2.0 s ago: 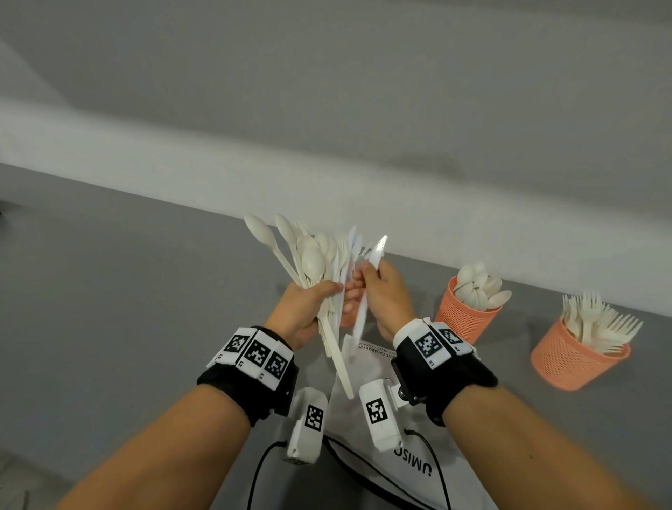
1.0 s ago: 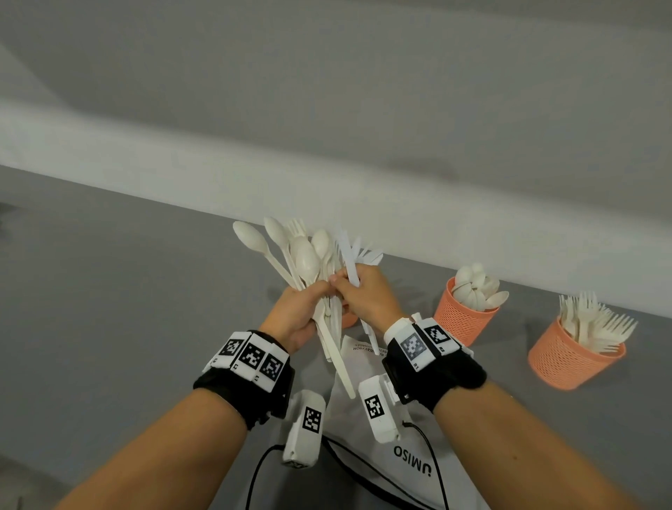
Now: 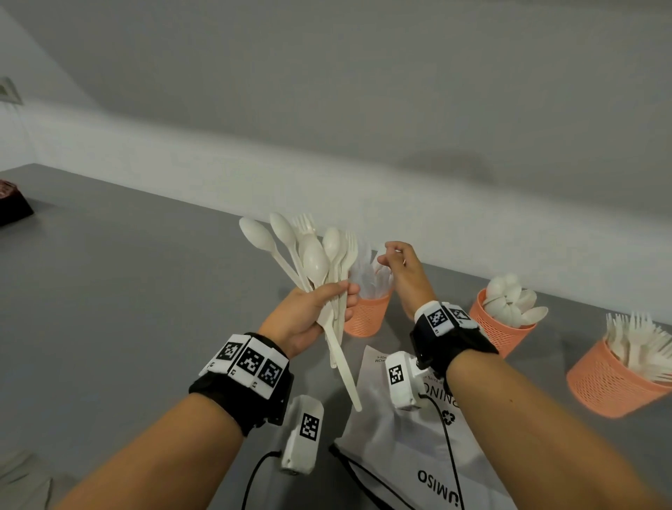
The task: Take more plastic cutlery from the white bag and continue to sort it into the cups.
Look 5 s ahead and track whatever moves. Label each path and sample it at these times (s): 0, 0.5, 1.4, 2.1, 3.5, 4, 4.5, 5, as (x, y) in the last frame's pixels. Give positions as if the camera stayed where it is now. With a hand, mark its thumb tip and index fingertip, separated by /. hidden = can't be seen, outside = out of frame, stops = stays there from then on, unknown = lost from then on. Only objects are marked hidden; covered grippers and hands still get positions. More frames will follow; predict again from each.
bunch of white plastic cutlery: (319, 286) (365, 279) (537, 349) (556, 388) (565, 352) (604, 349) (556, 348) (630, 279)
few white plastic forks: hidden hidden (619, 361) (664, 338) (658, 346) hidden hidden hidden
left hand: (347, 283)/(357, 284) (390, 267)/(402, 275) (565, 356)/(585, 362) (610, 439)/(622, 434) (606, 363)/(610, 361) (613, 396)/(615, 351) (555, 341)/(571, 345) (521, 334)/(482, 270)
right hand: (388, 247)/(384, 244) (372, 336)/(392, 330) (571, 340)/(548, 345) (604, 320)/(593, 328) outside (587, 332)/(568, 330) (554, 330)/(522, 316) (612, 270)/(621, 260)

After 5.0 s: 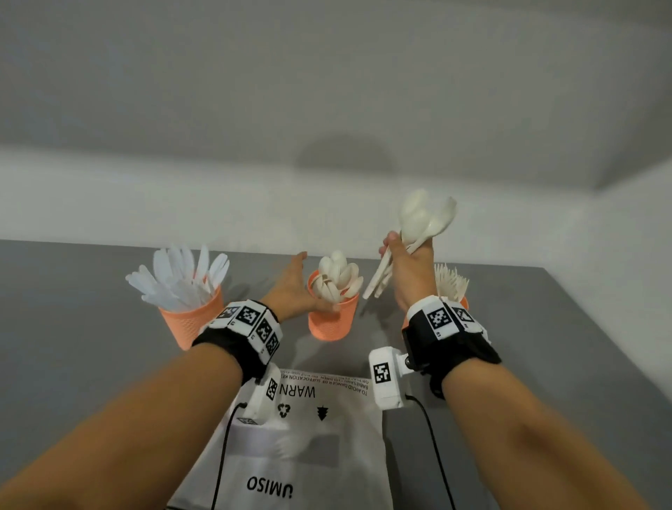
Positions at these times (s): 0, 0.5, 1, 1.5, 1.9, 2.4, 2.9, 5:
bunch of white plastic cutlery: (407, 240) (365, 249) (334, 261) (349, 278) hidden hidden hidden hidden
white plastic spoon: hidden hidden hidden hidden hidden (377, 298) (377, 240) hidden
left hand: (339, 309)/(306, 255) (348, 305)/(330, 267) (347, 310)/(330, 269) (346, 307)/(332, 274) (338, 313)/(325, 271) (348, 319)/(320, 262) (348, 322)/(319, 264) unknown
right hand: (392, 234)/(401, 224) (347, 241)/(377, 220) (330, 262)/(322, 229) (361, 256)/(358, 254) (377, 278)/(363, 274) (371, 301)/(369, 292) (376, 260)/(379, 240) unknown

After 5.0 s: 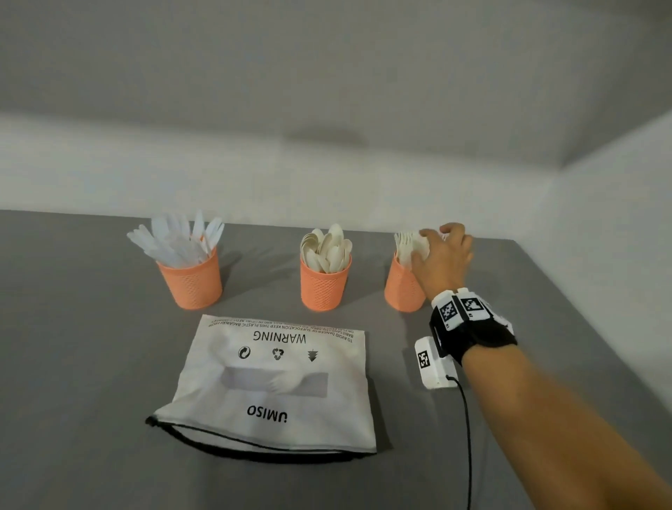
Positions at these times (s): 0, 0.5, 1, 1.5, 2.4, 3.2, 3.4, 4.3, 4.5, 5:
white zip bag: (275, 385) (272, 385) (295, 355) (285, 376) (295, 355) (283, 375) stops
bunch of white plastic cutlery: hidden hidden (289, 368) (292, 366) (276, 371) (368, 356) (354, 324) (244, 296) (238, 294) (218, 293)
few white plastic knives: hidden hidden hidden hidden hidden (369, 313) (367, 284) (263, 256) (255, 255) (239, 247)

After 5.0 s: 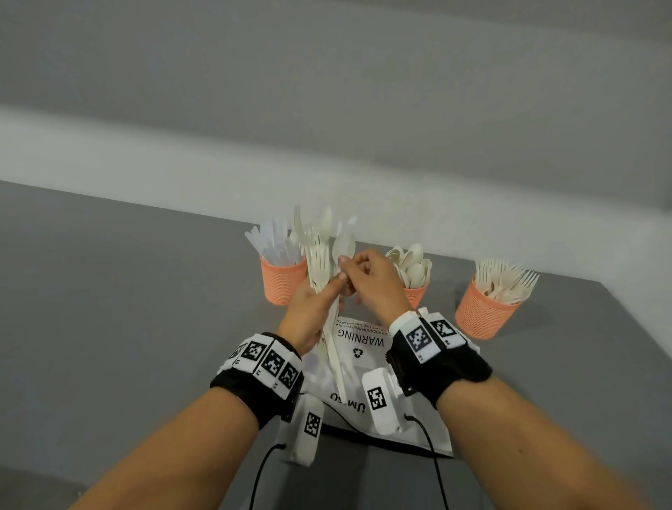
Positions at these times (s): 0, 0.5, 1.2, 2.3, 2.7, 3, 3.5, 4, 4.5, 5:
bunch of white plastic cutlery: (326, 289) (323, 280) (312, 289) (244, 274) (211, 266) (211, 263) (231, 261) (216, 256) (227, 270) (195, 262)
few white plastic knives: (344, 252) (359, 251) (380, 265) (288, 272) (337, 206) (304, 222) (296, 233) (303, 232) stops
white plastic knife: hidden hidden hidden hidden hidden hidden hidden hidden (276, 292) (338, 235)
left hand: (345, 272)/(351, 275) (351, 281)/(351, 267) (343, 295)/(339, 293) (276, 265)/(279, 269) (237, 253)/(238, 250) (237, 246)/(240, 245) (255, 242)/(258, 240) (236, 235)/(233, 229) (246, 253)/(242, 244) (218, 246)/(210, 238)
right hand: (340, 254)/(347, 264) (349, 238)/(351, 248) (348, 230)/(351, 243) (293, 281)/(282, 267) (342, 193)/(336, 184) (305, 219)/(296, 219) (309, 227)/(304, 231) (268, 298)/(255, 280) (290, 304)/(277, 295) (333, 237)/(325, 243)

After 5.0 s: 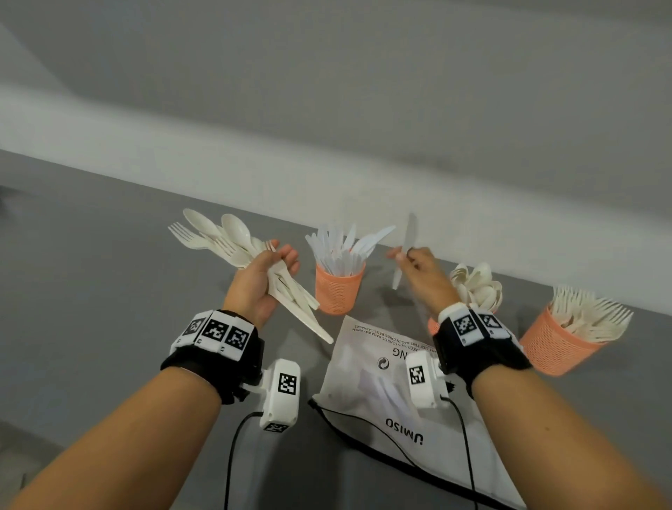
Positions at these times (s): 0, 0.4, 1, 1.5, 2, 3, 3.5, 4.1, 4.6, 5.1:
bunch of white plastic cutlery: (260, 268) (267, 273) (272, 275) (287, 271) (329, 278) (421, 294) (434, 299) (434, 308) (434, 311) (449, 293)
white plastic knife: (404, 250) (372, 245) (345, 248) hidden hidden hidden hidden hidden hidden hidden
bunch of white plastic forks: hidden hidden hidden hidden (376, 279) (470, 284) (484, 306) (484, 297) (484, 309) (490, 289)
left hand: (282, 253)/(277, 244) (291, 260)/(289, 251) (295, 265)/(294, 256) (311, 248)/(316, 252) (353, 253)/(360, 254) (432, 305)/(451, 301) (446, 290)/(463, 312) (452, 323)/(468, 303) (450, 304)/(467, 305) (457, 314)/(466, 303)
right hand: (400, 252)/(389, 256) (379, 248)/(380, 237) (335, 251)/(344, 234) (336, 249)/(339, 247) (380, 303)/(387, 298) (419, 295)/(432, 290) (460, 285)/(448, 285) (438, 296)/(446, 282) (454, 292)/(441, 289) (431, 297)/(447, 278)

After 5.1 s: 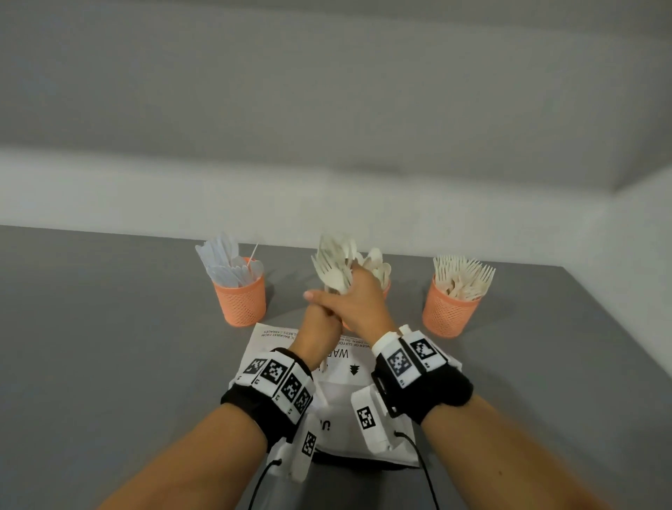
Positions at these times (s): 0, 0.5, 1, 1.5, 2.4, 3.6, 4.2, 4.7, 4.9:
bunch of white plastic cutlery: (332, 282) (345, 288) (358, 276) (355, 279) (366, 284) hidden hidden hidden hidden
bunch of white plastic forks: (338, 271) (428, 266) (468, 254) (461, 259) (466, 273) hidden hidden hidden hidden
left hand: (340, 300)/(350, 288) (356, 285)/(366, 284) (369, 275)/(384, 286) (366, 279)/(376, 284) (376, 284)/(387, 294) unknown
right hand: (306, 289)/(325, 268) (407, 249)/(401, 262) (441, 258)/(465, 232) (436, 258)/(454, 239) (399, 226)/(400, 204) unknown

